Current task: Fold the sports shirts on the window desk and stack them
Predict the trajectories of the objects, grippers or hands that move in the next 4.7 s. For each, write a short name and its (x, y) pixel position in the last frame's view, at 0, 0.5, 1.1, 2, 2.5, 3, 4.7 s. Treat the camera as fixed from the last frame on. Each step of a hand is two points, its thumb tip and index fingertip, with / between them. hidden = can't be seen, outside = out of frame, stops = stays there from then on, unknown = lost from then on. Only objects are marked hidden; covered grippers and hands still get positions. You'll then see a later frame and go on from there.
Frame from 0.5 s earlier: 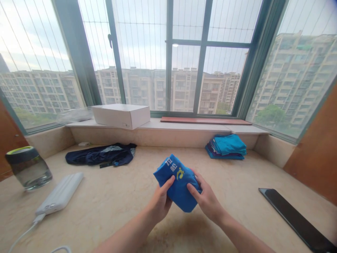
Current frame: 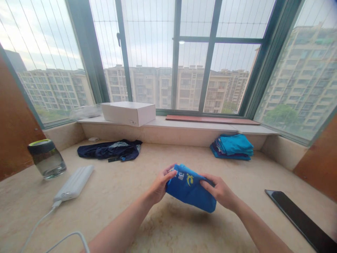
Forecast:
blue sports shirt with yellow and white logo: (191, 189) (193, 196) (185, 192) (201, 151) (206, 152) stops
navy sports shirt with patterned shoulders: (111, 150) (111, 150) (111, 150) (111, 150) (111, 150) (129, 158) (155, 198)
left hand: (178, 172)/(179, 165) (187, 182)/(186, 176) (181, 175)/(181, 173) (172, 174)/(172, 182) unknown
right hand: (200, 182)/(192, 177) (199, 181)/(196, 179) (188, 193)/(183, 184) (200, 152)/(197, 150) (122, 161)/(123, 156) (157, 160)/(155, 163) (222, 117)/(220, 115)

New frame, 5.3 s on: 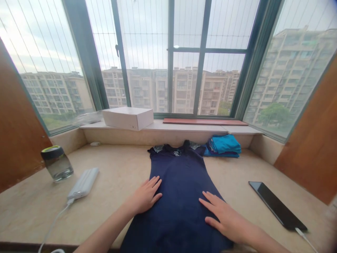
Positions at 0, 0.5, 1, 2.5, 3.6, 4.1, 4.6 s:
navy sports shirt with patterned shoulders: (178, 197) (178, 202) (183, 203) (183, 205) (182, 210) (185, 206) (184, 206)
left hand: (161, 194)/(163, 181) (168, 191)/(167, 180) (165, 168)/(163, 162) (160, 165)/(150, 160) (158, 164)/(160, 161) (169, 166)/(172, 160) (174, 176)/(174, 170)
right hand: (206, 217)/(198, 199) (211, 233)/(203, 210) unknown

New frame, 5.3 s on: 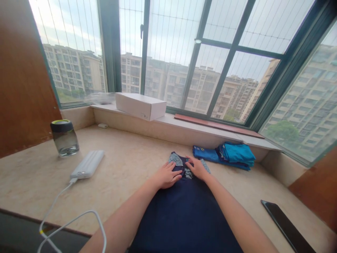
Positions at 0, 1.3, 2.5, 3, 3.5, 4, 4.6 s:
navy sports shirt with patterned shoulders: (184, 209) (192, 211) (185, 212) (183, 205) (190, 192) (189, 193) (178, 200)
right hand: (186, 163)/(184, 156) (212, 167)/(210, 164) (210, 181)/(206, 180) (211, 163)/(210, 161) (220, 199)/(216, 196) (222, 224)/(213, 215) (279, 219)/(285, 213)

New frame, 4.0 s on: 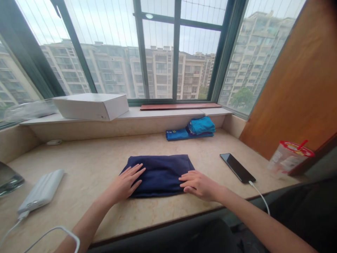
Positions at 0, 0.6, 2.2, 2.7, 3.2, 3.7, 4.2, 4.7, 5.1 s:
navy sports shirt with patterned shoulders: (160, 176) (151, 185) (174, 187) (173, 187) (174, 194) (176, 179) (171, 184) (171, 187) (174, 177)
left hand: (140, 180)/(146, 170) (148, 197)/(149, 191) unknown
right hand: (187, 187)/(182, 184) (230, 165)/(234, 159) (190, 217)/(178, 212) (189, 215)/(179, 211) (193, 189)/(184, 189) (179, 160)/(179, 157) (184, 196)/(175, 179) (184, 198)/(176, 190) (197, 164)/(179, 164)

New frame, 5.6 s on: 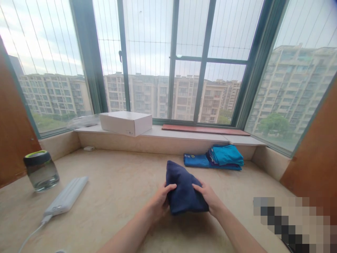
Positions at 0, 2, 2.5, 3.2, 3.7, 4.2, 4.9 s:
navy sports shirt with patterned shoulders: (184, 189) hidden (189, 186) (188, 188) (189, 189) (188, 212) (185, 195)

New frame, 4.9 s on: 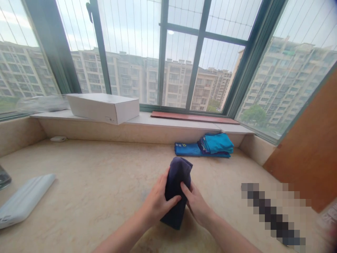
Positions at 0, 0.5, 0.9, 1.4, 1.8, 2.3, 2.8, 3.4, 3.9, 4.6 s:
navy sports shirt with patterned shoulders: (177, 191) (188, 137) (180, 147) (183, 146) (187, 146) stops
turquoise sports shirt: (218, 143) (218, 143) (218, 143) (218, 143) (218, 143) (218, 143) (218, 143) (219, 144) (218, 143) (179, 189)
left hand: (178, 196)/(171, 167) (169, 188)/(172, 190) (168, 190)/(170, 195) (169, 190)/(169, 196) (168, 190)/(169, 198) (173, 195)/(171, 203) (171, 194)/(169, 203) (171, 195)/(169, 204) (169, 190)/(167, 199) (178, 196)/(176, 177)
right hand: (182, 184)/(176, 175) (193, 143)/(192, 137) (182, 147)/(179, 142) (179, 148)/(178, 143) (178, 175)/(174, 166) (177, 196)/(171, 198) (197, 164)/(194, 156) (216, 145)/(218, 141) (213, 149)/(215, 144) (187, 172)/(180, 173)

